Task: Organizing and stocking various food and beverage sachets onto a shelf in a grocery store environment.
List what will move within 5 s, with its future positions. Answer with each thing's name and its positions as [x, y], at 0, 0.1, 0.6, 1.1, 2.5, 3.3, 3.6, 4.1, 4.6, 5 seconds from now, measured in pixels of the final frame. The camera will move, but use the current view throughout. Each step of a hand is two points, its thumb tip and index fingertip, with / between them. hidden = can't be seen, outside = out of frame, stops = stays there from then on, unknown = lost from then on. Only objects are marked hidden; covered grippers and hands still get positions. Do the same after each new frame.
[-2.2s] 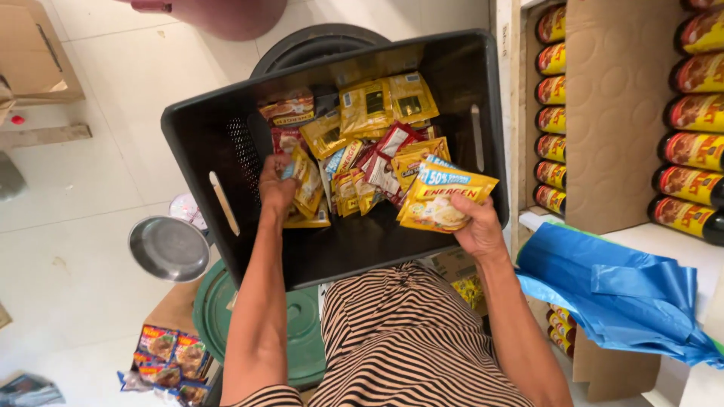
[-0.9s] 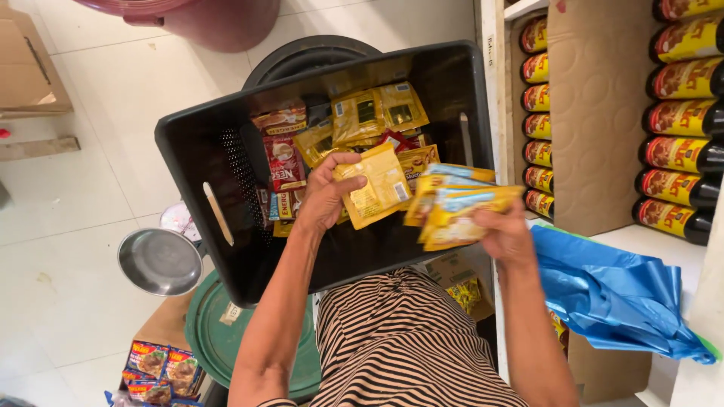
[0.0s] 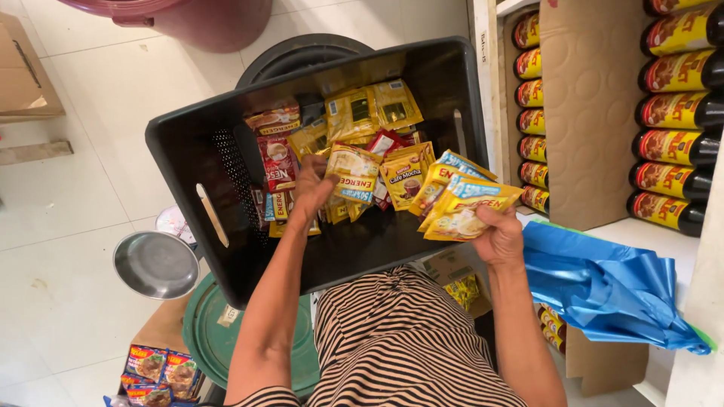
stack of yellow Energen sachets: [464, 201] [459, 205] [459, 211] [422, 220] [453, 217] [448, 214] [442, 214] [432, 204] [408, 209] [420, 214]
yellow Energen sachet: [353, 173] [353, 175] [346, 170] [374, 171] [392, 184] [385, 181] [393, 190] [384, 193] hidden hidden
left hand: [341, 179]/[333, 164] [349, 174]/[333, 159] [337, 169]/[327, 165] [357, 174]/[344, 167] [369, 172]/[378, 167] [368, 174]/[376, 166] [392, 195]/[386, 171] [381, 193]/[382, 179] [410, 211]/[385, 177] [422, 213]/[405, 190]
right hand: [481, 211]/[480, 185] [474, 213]/[473, 188] [475, 218]/[472, 194] [443, 227]/[436, 194] [476, 221]/[460, 190] [469, 221]/[458, 192] [463, 214]/[451, 186] [452, 204]/[440, 182] [437, 202]/[447, 162] [465, 198]/[459, 169]

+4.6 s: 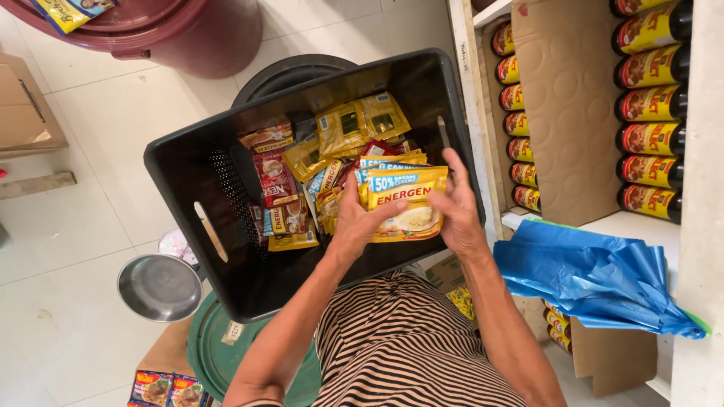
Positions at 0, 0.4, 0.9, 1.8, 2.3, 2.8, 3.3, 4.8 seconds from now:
stack of yellow Energen sachets: [405, 202] [417, 206] [427, 209] [446, 211] [459, 207] stops
yellow Energen sachet: [293, 240] [293, 240] [293, 240] [303, 216] [310, 181] [363, 184] [379, 188] [376, 177]
brown sachet strip: [285, 218] [285, 218] [285, 218] [275, 206] [278, 208] stops
left hand: [407, 204]/[380, 171] [419, 205]/[401, 184] [426, 204]/[409, 183] [299, 220]/[304, 207] [297, 181]/[294, 164] [342, 176]/[334, 169] [359, 182]/[347, 155] [348, 168]/[346, 161]
right hand: [433, 194]/[441, 153] [461, 188]/[454, 160] [439, 217]/[436, 176] [456, 219]/[451, 185] [477, 218]/[458, 186] [475, 224]/[456, 194] [477, 220]/[459, 188] [476, 223]/[462, 196]

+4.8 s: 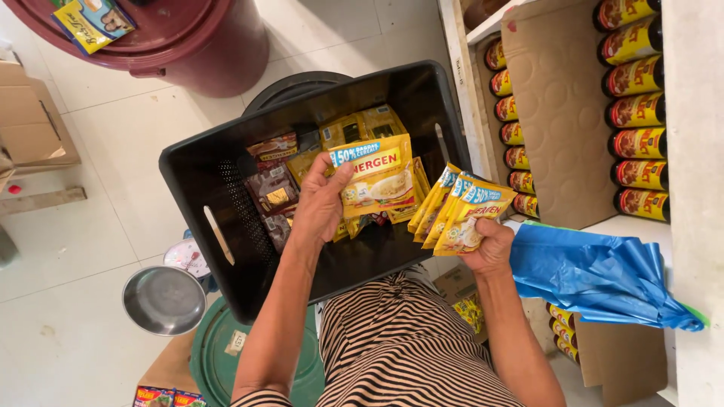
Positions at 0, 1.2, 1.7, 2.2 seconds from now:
stack of yellow Energen sachets: [464, 213] [465, 224] [473, 233] [479, 229]
yellow Energen sachet: [374, 175] [406, 186] [470, 192] hidden
left hand: [350, 167]/[349, 160] [370, 170]/[390, 164] [445, 214]/[448, 184] [487, 243]/[469, 201]
right hand: [480, 224]/[467, 195] [480, 235]/[469, 207] [482, 246]/[480, 205] [491, 248]/[500, 202]

